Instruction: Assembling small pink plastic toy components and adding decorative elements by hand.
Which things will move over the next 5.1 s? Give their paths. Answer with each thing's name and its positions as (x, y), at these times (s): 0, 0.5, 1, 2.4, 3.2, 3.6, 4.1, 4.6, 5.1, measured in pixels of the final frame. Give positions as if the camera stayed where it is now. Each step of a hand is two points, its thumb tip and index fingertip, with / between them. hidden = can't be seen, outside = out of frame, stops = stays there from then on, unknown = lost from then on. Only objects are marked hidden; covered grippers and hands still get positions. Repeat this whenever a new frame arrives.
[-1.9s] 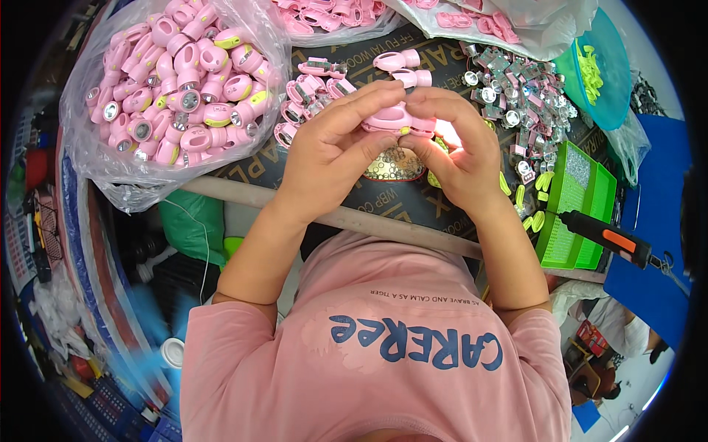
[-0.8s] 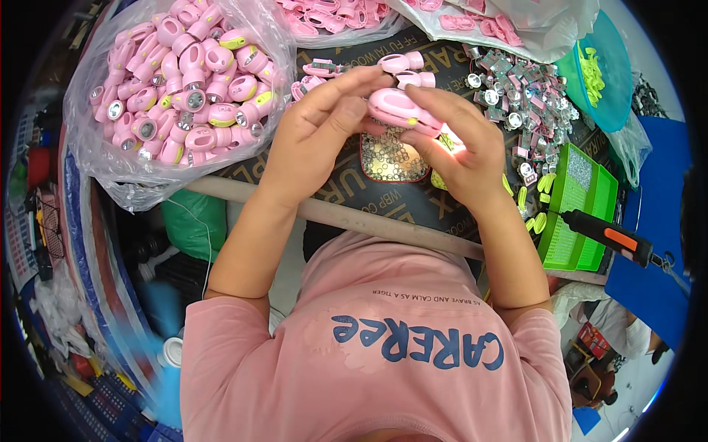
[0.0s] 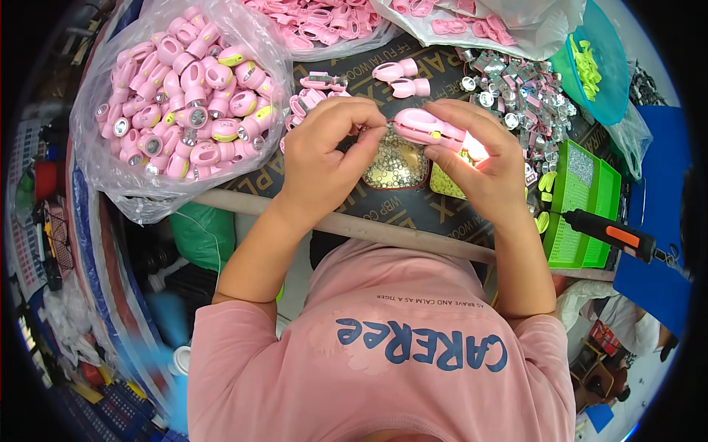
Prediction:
pink toy flashlight: (428, 129) (407, 130) (400, 128) (385, 124) (412, 137) (439, 151) (423, 133) stops
yellow-green battery cover: hidden hidden hidden hidden (501, 177) (471, 147) (449, 148) (442, 148) (433, 147)
left hand: (375, 132)/(374, 120) (361, 135)/(362, 125) (371, 133)/(373, 100) (361, 75)/(406, 107) (386, 81)/(429, 118) (428, 108)/(455, 136) (398, 90)/(433, 108) (397, 89)/(431, 104) (396, 99)/(429, 108)
right hand: (432, 150)/(433, 107) (414, 155)/(408, 109) (406, 145)/(404, 108) (450, 96)/(444, 93) (503, 183)/(507, 173) (466, 163)/(477, 151) (461, 151)/(446, 137) (453, 152)/(443, 133) (441, 153)/(433, 130)

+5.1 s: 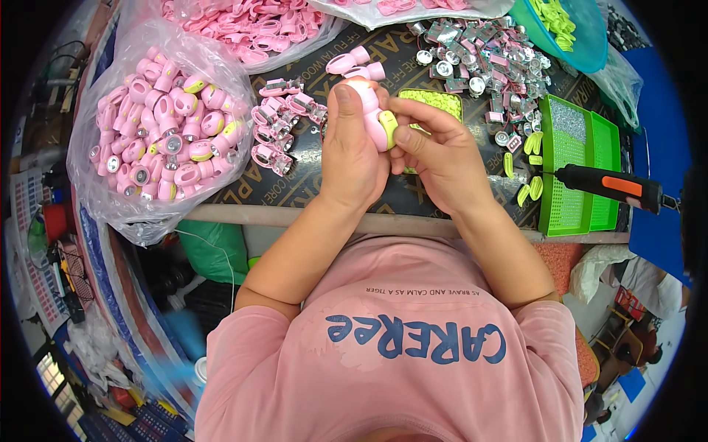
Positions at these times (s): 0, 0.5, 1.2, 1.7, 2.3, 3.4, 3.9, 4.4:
pink toy flashlight: (371, 114) (367, 113) (368, 117) (429, 159) (496, 206) (495, 198) stops
yellow-green battery cover: (388, 128) (397, 123) (381, 127) (449, 154) (504, 202) (505, 191) (505, 187) (506, 197)
black and orange electric screwdriver: (612, 186) (612, 186) (612, 186) (612, 186) (624, 193) (618, 178) (625, 213) (605, 217)
left hand: (337, 89)/(377, 89) (316, 83)/(366, 81) (330, 99)/(364, 80) (417, 176)/(436, 144) (479, 215)/(501, 202) (484, 207)/(493, 195) (485, 204)/(493, 189) (485, 202)/(487, 191)
right hand: (397, 132)/(387, 111) (400, 135)/(392, 109) (381, 150)/(389, 122) (450, 174)/(450, 146) (610, 181)/(620, 170) (596, 152)/(609, 154) (618, 198)/(622, 194) (574, 194)/(589, 191)

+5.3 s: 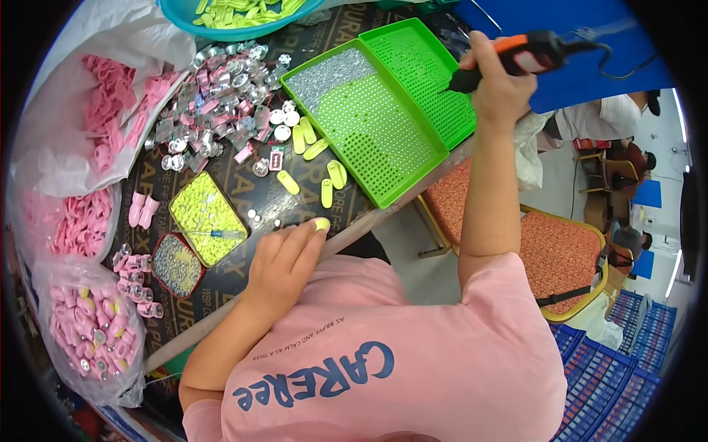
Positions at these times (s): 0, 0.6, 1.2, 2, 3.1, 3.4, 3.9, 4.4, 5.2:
pink toy flashlight: (317, 227) (320, 234) (315, 242) (316, 240) (314, 236) (242, 220) (234, 227) (236, 223) (215, 233)
yellow-green battery cover: (322, 223) (323, 225) (321, 238) (323, 235) (318, 232) hidden hidden hidden hidden
black and orange electric screwdriver: (509, 60) (484, 36) (487, 39) (158, 320) (143, 342) (89, 374) stops
left hand: (311, 256)/(321, 232) (311, 251)/(318, 234) (313, 262)/(322, 244) (319, 262)/(329, 240) (314, 257)/(322, 239) (218, 220)/(241, 195) (213, 229)/(237, 202) (215, 226)/(235, 204) (196, 246)/(206, 211)
right hand: (473, 36)/(479, 49) (449, 21)/(457, 33) (471, 17)/(475, 30) (305, 187)/(321, 166) (290, 239)/(306, 201) (325, 152)/(329, 117) (250, 227)/(226, 206) (248, 225)/(231, 201) (238, 237)/(209, 208)

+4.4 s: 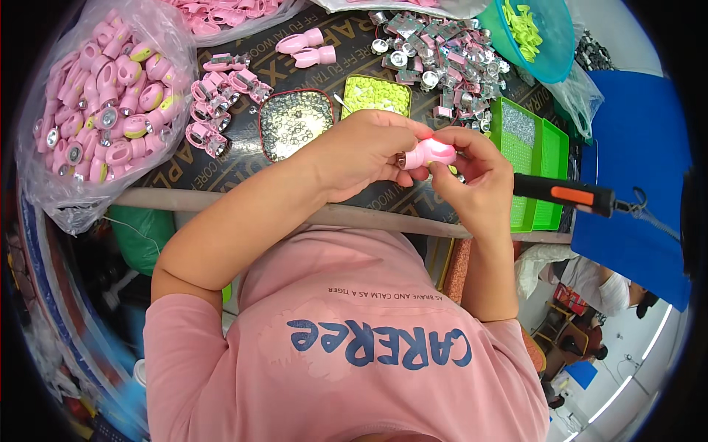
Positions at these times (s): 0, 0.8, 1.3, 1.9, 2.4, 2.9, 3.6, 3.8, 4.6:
pink toy flashlight: (427, 155) (407, 144) (350, 130) hidden hidden hidden hidden hidden hidden
pair of pink flashlight shells: (306, 49) (306, 49) (306, 49) (306, 49) (303, 49) (319, 40) (24, 225) (33, 198) hidden
left hand: (417, 140)/(434, 141) (391, 137)/(408, 120) (335, 150)/(341, 81) (79, 103)/(75, 90) (65, 101)/(60, 106) (264, 68)/(261, 51) unknown
right hand: (434, 165)/(438, 137) (419, 166)/(429, 125) (371, 157)/(378, 123) (418, 132)/(423, 125) (331, 61)/(318, 37) (325, 61)/(319, 28) (265, 181)/(244, 131) (344, 107)/(336, 79) (237, 15)/outside

